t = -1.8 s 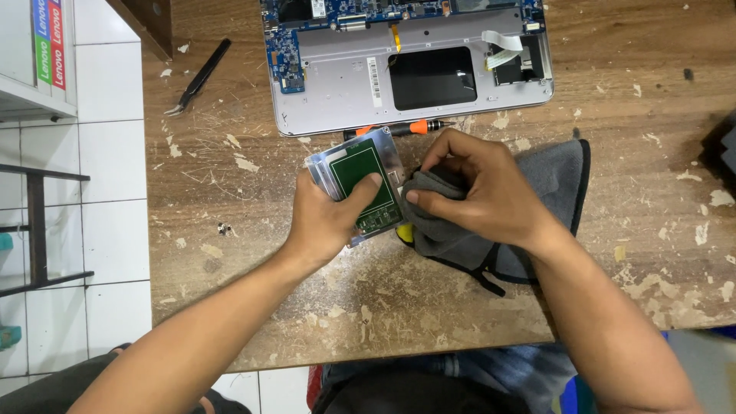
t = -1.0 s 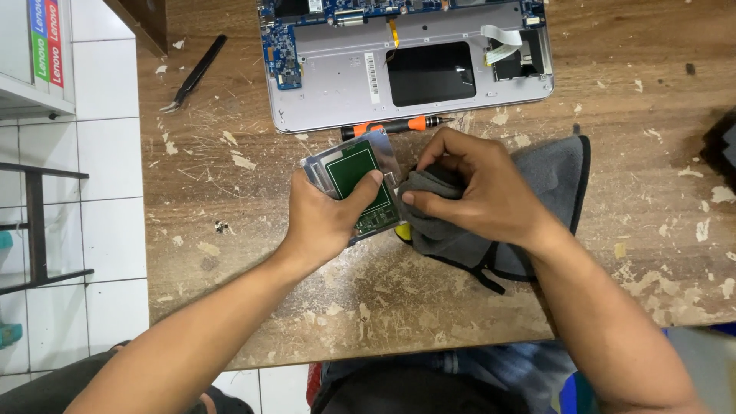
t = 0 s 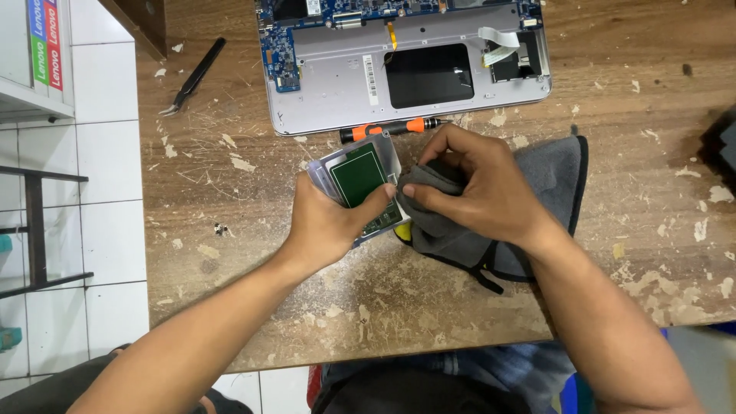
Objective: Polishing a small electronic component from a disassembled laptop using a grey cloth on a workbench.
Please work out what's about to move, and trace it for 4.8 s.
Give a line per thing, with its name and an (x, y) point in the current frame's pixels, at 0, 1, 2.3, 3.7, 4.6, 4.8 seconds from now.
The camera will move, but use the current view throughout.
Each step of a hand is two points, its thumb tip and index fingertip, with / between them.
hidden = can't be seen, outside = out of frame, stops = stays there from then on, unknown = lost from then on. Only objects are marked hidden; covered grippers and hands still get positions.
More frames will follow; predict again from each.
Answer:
silver laptop touchpad module: (360, 184) (364, 184) (368, 182) (392, 180) (377, 191) (378, 191)
grey and yellow cloth: (498, 223) (499, 223) (511, 214) (506, 221) stops
left hand: (394, 182)/(385, 178) (392, 190)/(393, 179) (392, 186)/(389, 177) (390, 183)/(399, 173) (327, 143)/(373, 180) (321, 142)/(366, 176)
right hand: (412, 193)/(418, 168) (414, 200)/(417, 178) (440, 149)/(456, 129) (433, 164)/(450, 140) (417, 187)/(427, 165) (421, 183)/(437, 163)

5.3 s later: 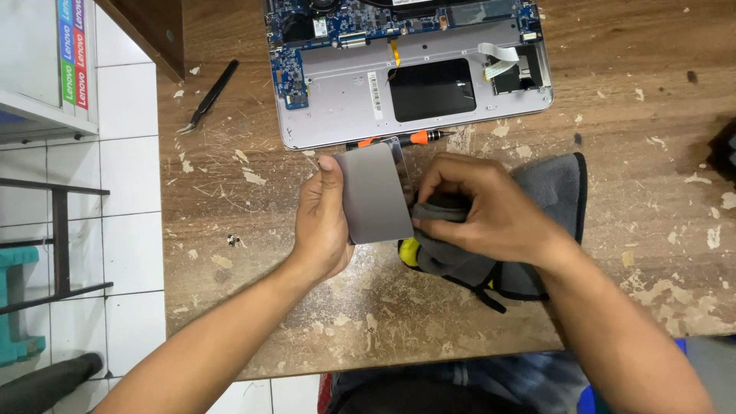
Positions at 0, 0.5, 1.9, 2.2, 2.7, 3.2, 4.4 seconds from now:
silver laptop touchpad module: (374, 193) (372, 192) (389, 217) (385, 212) (388, 217) (388, 218) (386, 205)
grey and yellow cloth: (497, 239) (497, 237) (517, 226) (510, 235) stops
left hand: (316, 153)/(367, 180) (317, 150)/(365, 183) (414, 211)/(407, 202) (404, 215)/(398, 179) (405, 218)/(405, 185) (405, 202)/(399, 190) (386, 214)/(391, 176)
right hand: (424, 221)/(420, 201) (417, 222)/(417, 201) (454, 152)/(471, 137) (432, 198)/(425, 178) (425, 180)/(421, 160) (430, 186)/(430, 165) (427, 186)/(422, 167)

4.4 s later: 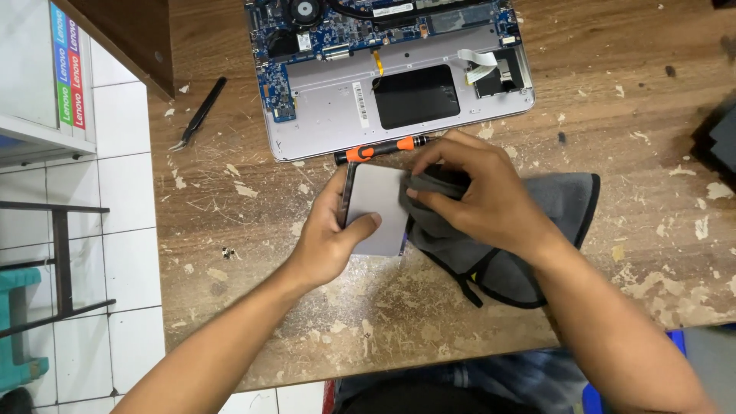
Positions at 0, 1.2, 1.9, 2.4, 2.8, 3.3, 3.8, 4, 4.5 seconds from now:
silver laptop touchpad module: (377, 210) (395, 224) (402, 249) (410, 260) (411, 265) (407, 259) (376, 199) (373, 182) (380, 202)
grey and yellow cloth: (503, 239) (507, 241) (509, 253) (506, 255) (502, 257) (500, 255) (502, 238) (493, 241) (494, 251)
left hand: (377, 219)/(381, 182) (395, 233)/(400, 213) (402, 253)/(412, 240) (406, 266)/(416, 250) (407, 275)/(417, 258) (399, 268)/(411, 252) (371, 191)/(378, 180) (372, 192)/(373, 166) (383, 207)/(386, 176)
right hand: (416, 190)/(410, 172) (471, 195)/(471, 170) (432, 233)/(429, 213) (426, 225)/(425, 203) (424, 232)/(423, 205) (419, 222)/(421, 196) (441, 169)/(449, 153) (437, 181)/(435, 155) (407, 201)/(417, 183)

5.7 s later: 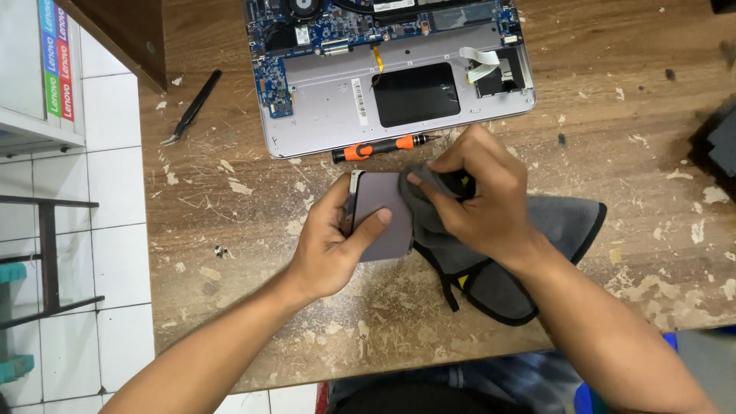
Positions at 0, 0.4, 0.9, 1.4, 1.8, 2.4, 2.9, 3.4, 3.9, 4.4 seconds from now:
silver laptop touchpad module: (381, 216) (375, 212) (377, 211) (375, 211) (363, 201) (381, 222) (347, 189) (325, 169) (374, 203) (366, 204)
left hand: (388, 215)/(392, 191) (380, 211)/(384, 186) (370, 196)/(374, 178) (365, 195)/(368, 174) (358, 192)/(359, 171) (378, 213)/(381, 190) (341, 176)/(338, 159) (309, 161)/(302, 145) (381, 217)/(369, 174) (372, 215)/(371, 183)
right hand: (414, 167)/(433, 168) (414, 170)/(430, 171) (412, 185)/(423, 183) (410, 178)/(427, 173) (409, 194)/(426, 183) (428, 167)/(450, 161) (395, 195)/(416, 190) (391, 229)/(401, 223) (407, 178)/(424, 173) (404, 180)/(422, 172)

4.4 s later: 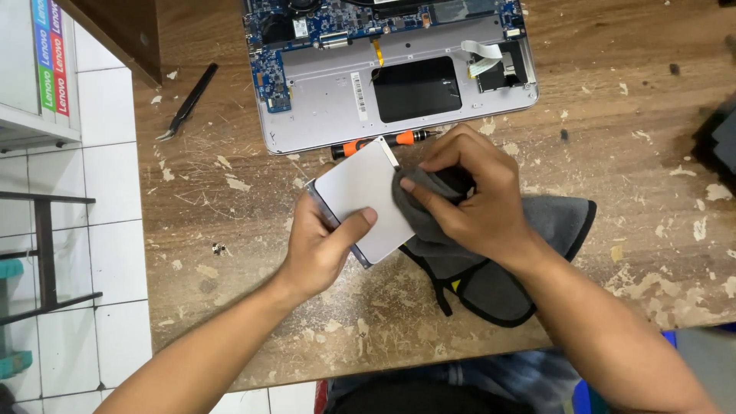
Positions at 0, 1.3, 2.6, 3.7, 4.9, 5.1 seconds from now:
silver laptop touchpad module: (365, 201) (350, 177) (353, 179) (375, 190) (352, 195) (372, 223)
left hand: (371, 213)/(370, 180) (370, 200)/(358, 153) (368, 196)/(368, 168) (358, 189)/(362, 164) (349, 178)/(333, 160) (379, 208)/(365, 185)
right hand: (404, 177)/(422, 169) (414, 176)/(436, 161) (406, 189)/(425, 173) (425, 161)/(444, 143) (393, 202)/(403, 184) (412, 176)/(427, 161)

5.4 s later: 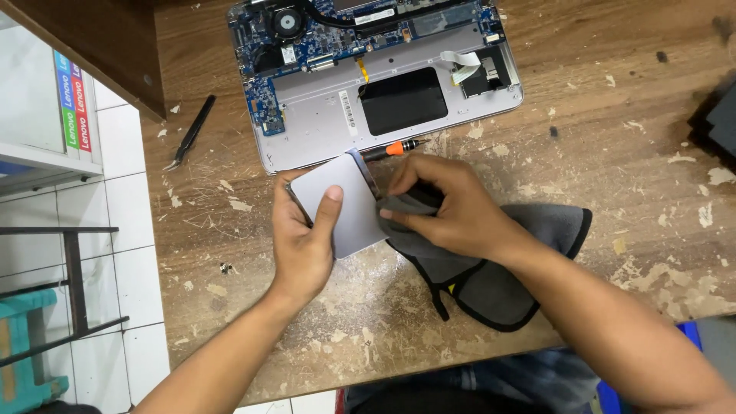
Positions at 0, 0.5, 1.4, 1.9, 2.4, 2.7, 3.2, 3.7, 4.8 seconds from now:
silver laptop touchpad module: (342, 205) (334, 201) (348, 210) (354, 209) (363, 220) (359, 221) (365, 241) (369, 250) (361, 236)
grey and yellow cloth: (485, 258) (483, 258) (484, 258) (482, 259) (482, 254) (485, 256) (467, 264) stops
left hand: (336, 190)/(319, 177) (322, 182)/(304, 174) (345, 192)/(338, 182) (308, 188)/(351, 171) (315, 204)/(378, 181) (310, 205)/(365, 169) (349, 216)/(404, 186) (355, 222)/(398, 182) (337, 229)/(371, 166)
right hand: (386, 214)/(396, 197) (385, 218)/(394, 201) (384, 210)/(395, 193) (375, 214)/(380, 195) (386, 190)/(408, 174) (406, 205)/(403, 187) (384, 204)/(390, 193) (382, 208)/(379, 203) (399, 193)/(391, 177)

